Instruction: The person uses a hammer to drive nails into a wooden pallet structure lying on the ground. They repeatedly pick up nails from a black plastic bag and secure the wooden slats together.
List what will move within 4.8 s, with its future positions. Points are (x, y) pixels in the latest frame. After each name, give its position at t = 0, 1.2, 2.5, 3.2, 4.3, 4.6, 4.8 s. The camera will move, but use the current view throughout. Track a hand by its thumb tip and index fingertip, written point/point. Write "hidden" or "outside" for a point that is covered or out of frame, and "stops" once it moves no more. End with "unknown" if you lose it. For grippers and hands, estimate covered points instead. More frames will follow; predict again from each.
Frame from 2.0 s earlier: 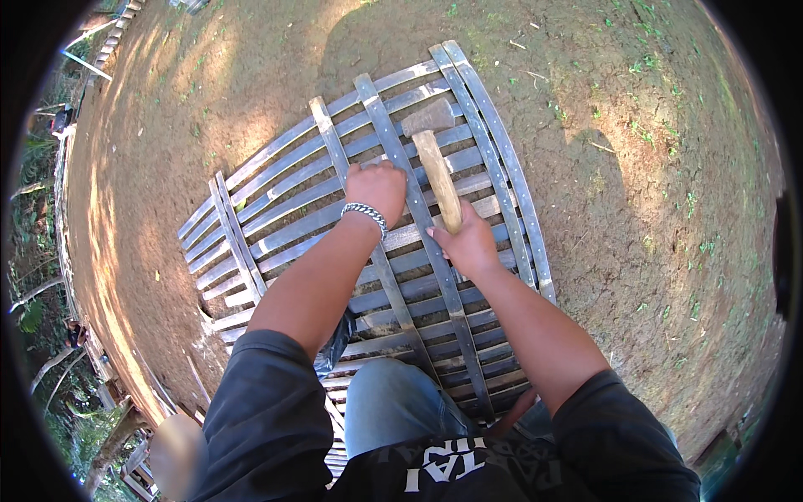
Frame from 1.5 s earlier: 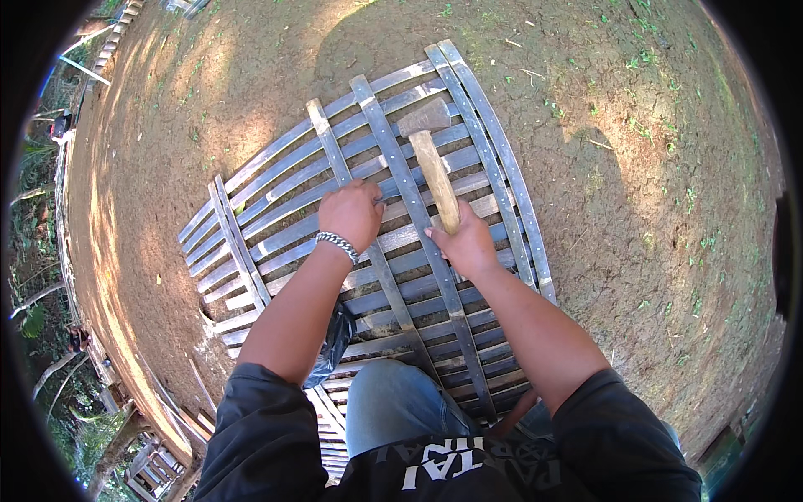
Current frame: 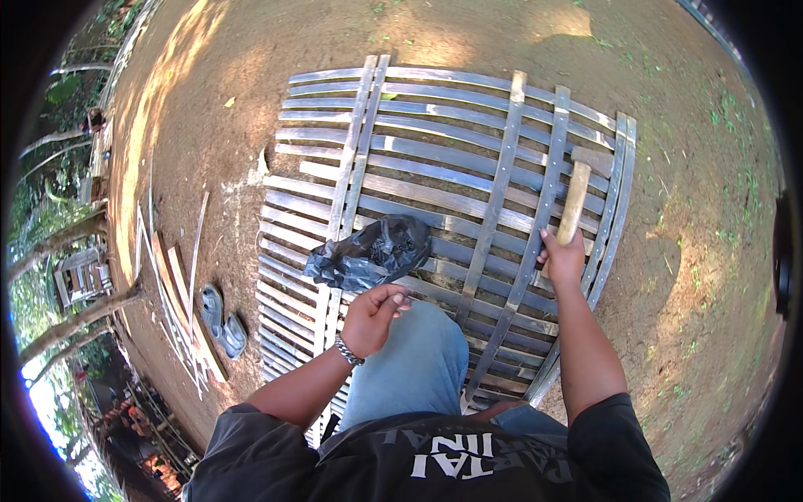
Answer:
hammer with wooden handle: (576, 195) (581, 194) (574, 194) (571, 197) (572, 197) (559, 206) (533, 219)
small metal nail: hidden hidden (495, 227) (492, 192) (496, 190) stops
left hand: (398, 296)/(406, 293) (400, 256)/(399, 248) (496, 236)/(490, 228) (489, 197)/(487, 195) (494, 194)/(491, 195) (498, 196)/(496, 195) (501, 195)/(499, 196)
right hand: (543, 231)/(558, 230) (551, 232)/(565, 226) (540, 234)/(554, 234) (538, 242)/(551, 239) (539, 239)/(552, 238) (543, 260)/(553, 246) (548, 268)/(556, 243)

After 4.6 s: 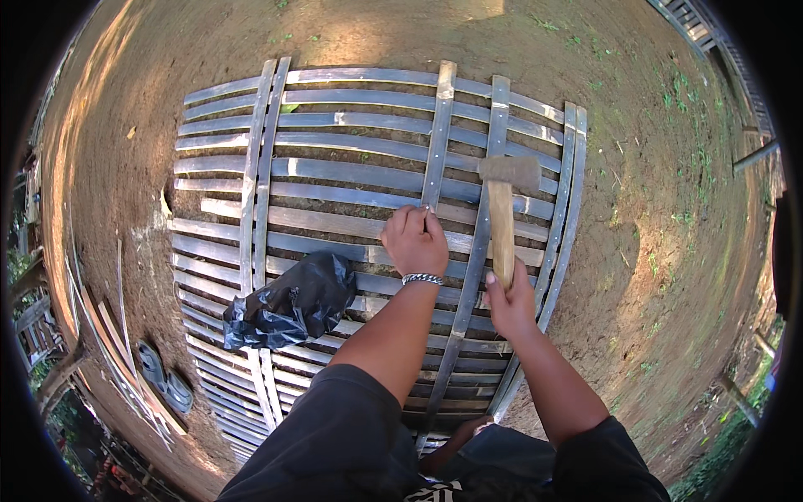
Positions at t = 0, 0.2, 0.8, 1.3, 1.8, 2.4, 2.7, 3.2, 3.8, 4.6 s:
hammer with wooden handle: (501, 216) (472, 235) (473, 232) (470, 235) (482, 232) (484, 228) (484, 230) (483, 228) (509, 229) (564, 243)
left hand: (428, 212)/(426, 212) (432, 212)/(429, 212) (433, 210)/(432, 211) (433, 212)/(431, 211) (432, 210)/(431, 210) (427, 213)/(405, 194) (421, 220)/(399, 190) (425, 222)/(403, 193) stops
right hand: (487, 279)/(497, 261) (494, 289)/(501, 260) (499, 284)/(499, 252) (496, 285)/(497, 255) (496, 285)/(498, 254) (487, 301)/(499, 270) (495, 289)/(500, 258) (502, 279)/(503, 248) (502, 276)/(504, 246) (512, 282)/(517, 256)

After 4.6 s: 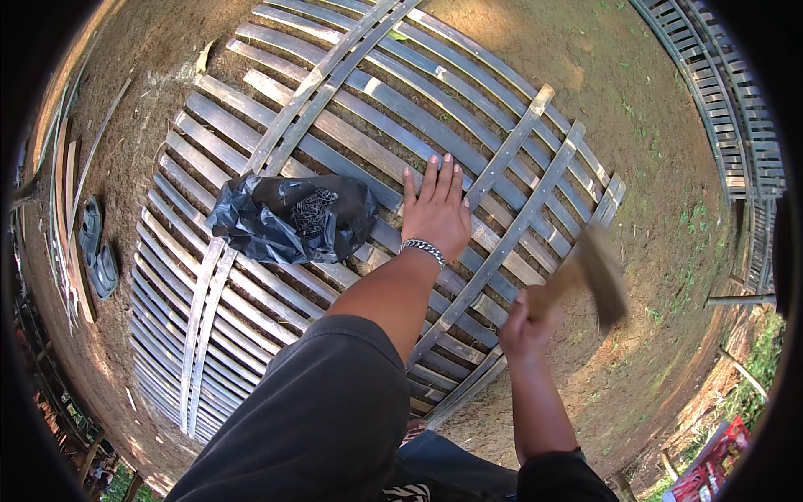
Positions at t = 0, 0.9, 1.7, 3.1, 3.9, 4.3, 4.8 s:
hammer with wooden handle: (575, 276) (500, 226) (528, 275) (510, 273) stops
small metal nail: hidden hidden hidden hidden (272, 189) (283, 190) (455, 219)
right hand: (514, 292)/(529, 271) (498, 283)/(509, 269) (480, 301)/(489, 296) (458, 289)/(467, 292) stops

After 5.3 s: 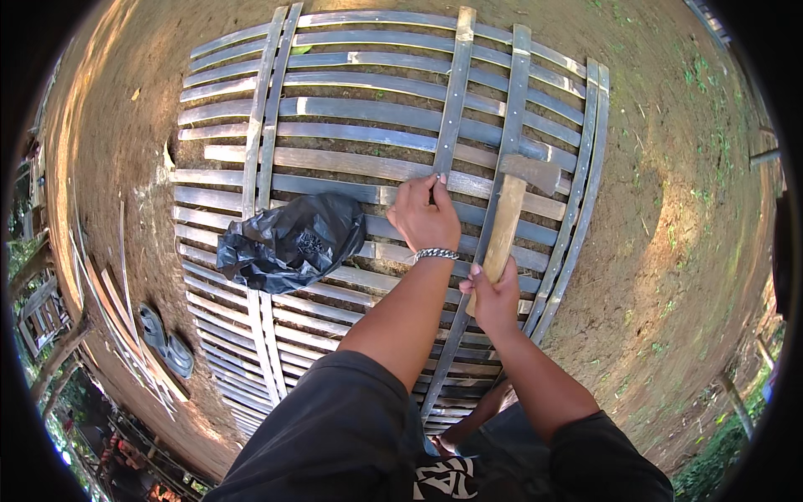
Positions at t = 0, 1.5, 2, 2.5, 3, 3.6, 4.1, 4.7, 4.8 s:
hammer with wooden handle: (508, 211) (498, 198) (485, 205) (504, 200) (497, 214) (507, 187) (604, 224) (501, 194) (559, 181)
left hand: (439, 180)/(436, 180) (444, 183)/(440, 180) (444, 182)/(440, 180) (444, 180)/(440, 178) (431, 202)/(407, 171) stops
right hand: (475, 265)/(486, 255) (511, 255)/(514, 227) (514, 256)/(514, 227) (517, 262)/(519, 233) (513, 266)/(513, 236) (522, 242)/(521, 215) (529, 250)/(530, 227) (515, 248)/(514, 232) (528, 248)/(527, 238)

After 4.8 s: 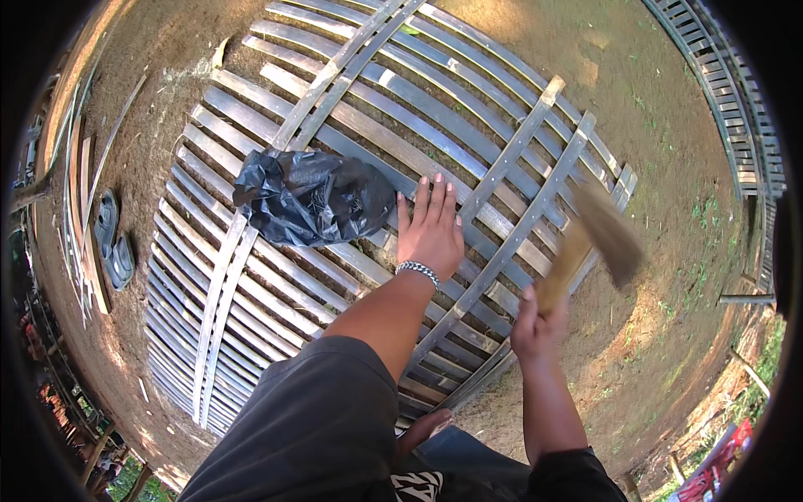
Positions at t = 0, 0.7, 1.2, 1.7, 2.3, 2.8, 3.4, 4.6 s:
hammer with wooden handle: (575, 251) (516, 245) (516, 262) (519, 277) (527, 268) (520, 309) (522, 296) (501, 281)
small metal nail: hidden hidden hidden hidden hidden hidden (300, 168) (457, 221)
right hand: (527, 295)/(528, 287) (509, 297)/(517, 283) (510, 310)/(519, 292) (493, 322)/(499, 313) (501, 310)/(508, 301) (493, 353)/(498, 344) (493, 340)/(499, 331) (477, 338)/(483, 326)

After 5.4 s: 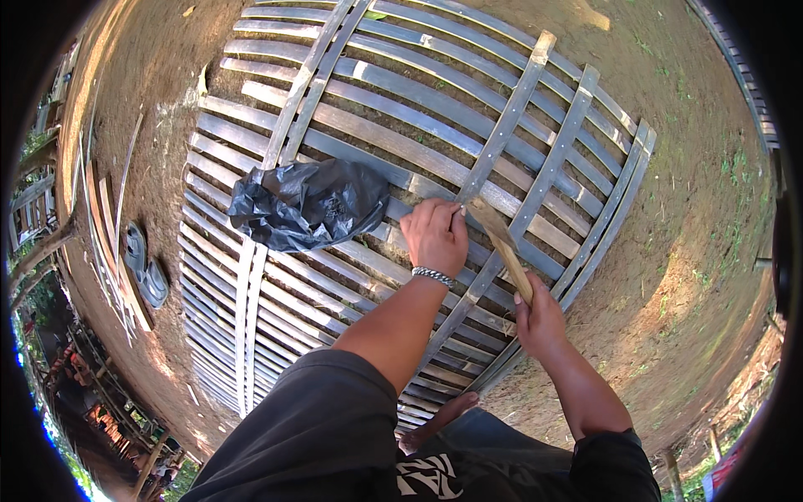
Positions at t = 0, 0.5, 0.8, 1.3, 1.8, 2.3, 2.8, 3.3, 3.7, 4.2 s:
hammer with wooden handle: (502, 246) (505, 239) (507, 234) (523, 226) (512, 221) (515, 233) (524, 226) (510, 233) (542, 228) (559, 232)
small metal nail: (460, 210) (457, 209) (457, 210) (456, 212) (457, 214) (455, 217) (446, 219) stops
left hand: (457, 214)/(454, 209) (462, 213)/(459, 208) (461, 212)/(459, 209) (462, 210)/(459, 206) (464, 205)/(462, 202) (464, 206)/(463, 205) (454, 209)/(443, 186) (444, 218)/(431, 182) stops
right hand: (518, 296)/(521, 268) (530, 293)/(532, 266) (532, 289)/(532, 263) (533, 285)/(539, 256) (527, 282)/(531, 253) (527, 289)/(533, 262) (539, 292)/(545, 262) (532, 285)/(533, 255) (536, 281)/(538, 252) (538, 281)/(545, 261)

